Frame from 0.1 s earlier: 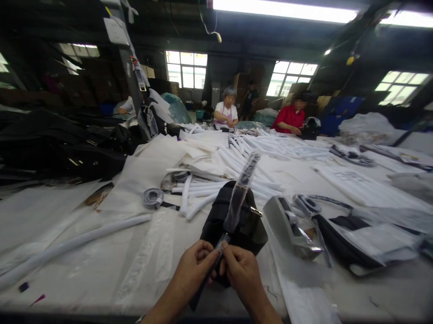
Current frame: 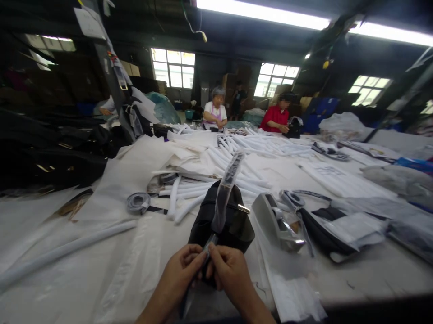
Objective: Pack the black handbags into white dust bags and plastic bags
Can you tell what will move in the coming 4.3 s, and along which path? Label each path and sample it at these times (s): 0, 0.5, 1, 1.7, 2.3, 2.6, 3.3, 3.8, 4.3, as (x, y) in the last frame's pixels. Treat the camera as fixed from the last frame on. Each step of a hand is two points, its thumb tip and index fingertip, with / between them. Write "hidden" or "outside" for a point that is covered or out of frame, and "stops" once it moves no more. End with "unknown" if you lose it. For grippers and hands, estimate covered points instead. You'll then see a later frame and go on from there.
black handbag: (222, 225) (220, 233) (219, 233) (218, 232) (214, 224) (215, 223) (215, 227) stops
left hand: (209, 252)/(205, 257) (209, 254)/(204, 254) (208, 254)/(203, 255) (208, 255)/(208, 254) (204, 257)/(208, 256) (205, 257)/(209, 257) (203, 256)/(202, 267) (202, 260)/(202, 271) (201, 263)/(199, 272)
right hand: (209, 247)/(210, 277) (294, 227)/(290, 231) (307, 239)/(302, 243) (280, 257)/(280, 260) (208, 251)/(219, 225) (213, 260)/(222, 232) (212, 253)/(214, 230) (209, 255)/(214, 226) (211, 266)/(230, 236)

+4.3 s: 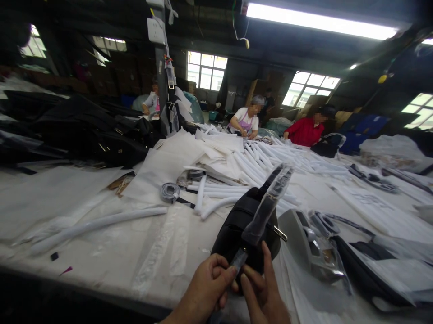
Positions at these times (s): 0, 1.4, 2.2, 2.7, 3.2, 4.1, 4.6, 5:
black handbag: (247, 234) (272, 215) (245, 247) (246, 246) (248, 248) (251, 253) (248, 251) (247, 247)
clear plastic strap sleeve: (179, 243) (179, 243) (179, 243) (179, 243) (181, 246) (189, 303) outside outside
left hand: (238, 265)/(230, 273) (200, 244)/(202, 239) (240, 280)/(231, 260) (221, 289)/(230, 271) (183, 253)/(189, 259) outside/(191, 291) outside/(189, 309) outside/(194, 298)
right hand: (247, 271)/(264, 246) (279, 148)/(276, 157) (255, 194)/(250, 168) unknown

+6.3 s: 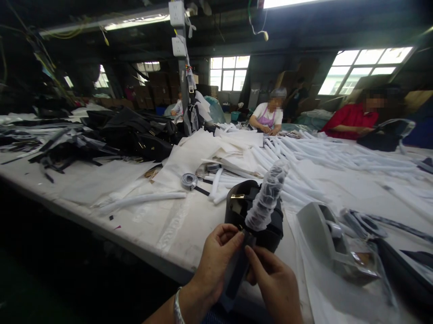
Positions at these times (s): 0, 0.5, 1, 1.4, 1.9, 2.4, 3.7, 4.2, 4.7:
black handbag: (253, 223) (251, 218) (245, 215) (244, 215) (243, 215) (240, 214) (246, 223) stops
clear plastic strap sleeve: (238, 270) (231, 266) (228, 261) (228, 260) (229, 246) (231, 234) (231, 237) (238, 238) (239, 237)
left hand: (244, 232)/(237, 231) (245, 238)/(243, 241) (241, 239)/(243, 245) (238, 229)/(243, 236) (238, 241)/(239, 240) (236, 256)/(245, 246) (237, 245)/(234, 250) (238, 247)/(233, 252) (238, 249)/(232, 254)
right hand: (246, 250)/(244, 254) (247, 240)/(248, 260) (246, 237)/(248, 263) (244, 237)/(246, 253) (242, 237)/(246, 259) (245, 235)/(243, 255) (285, 240)/(282, 248) (362, 252)/(356, 251) (369, 282)/(371, 287)

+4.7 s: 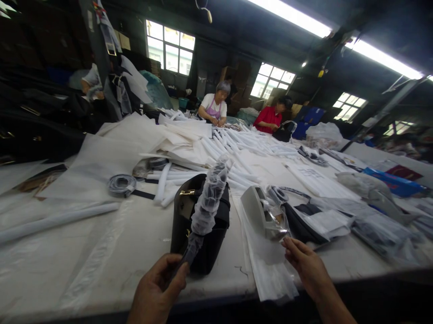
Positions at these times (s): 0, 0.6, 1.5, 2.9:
clear plastic strap sleeve: (190, 252) (186, 264) (180, 258) (181, 284)
left hand: (190, 262)/(185, 267) (191, 267)/(188, 273) (181, 263)/(181, 268) (188, 276)/(186, 292)
right hand: (285, 240)/(285, 241) (192, 266)/(195, 279) (202, 269)/(204, 279) (185, 268)/(188, 264)

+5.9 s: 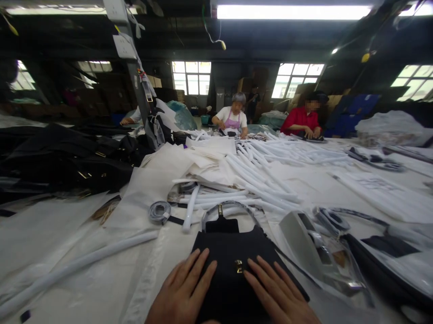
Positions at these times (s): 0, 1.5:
left hand: (218, 322)/(218, 266) (212, 304)/(232, 280)

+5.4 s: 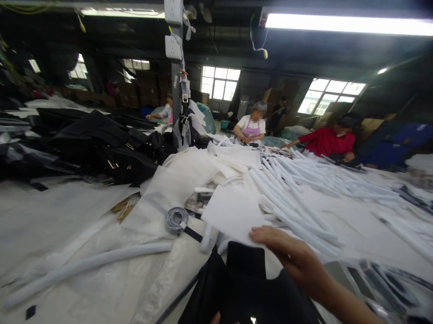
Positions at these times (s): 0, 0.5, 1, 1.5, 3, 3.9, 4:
white protective sheet: (233, 212) (259, 305) (264, 310) (252, 315) (280, 288) (281, 283) (282, 283)
right hand: (272, 245)/(255, 238) outside outside outside (305, 322)/(278, 303) outside/(275, 307) outside/(275, 305)

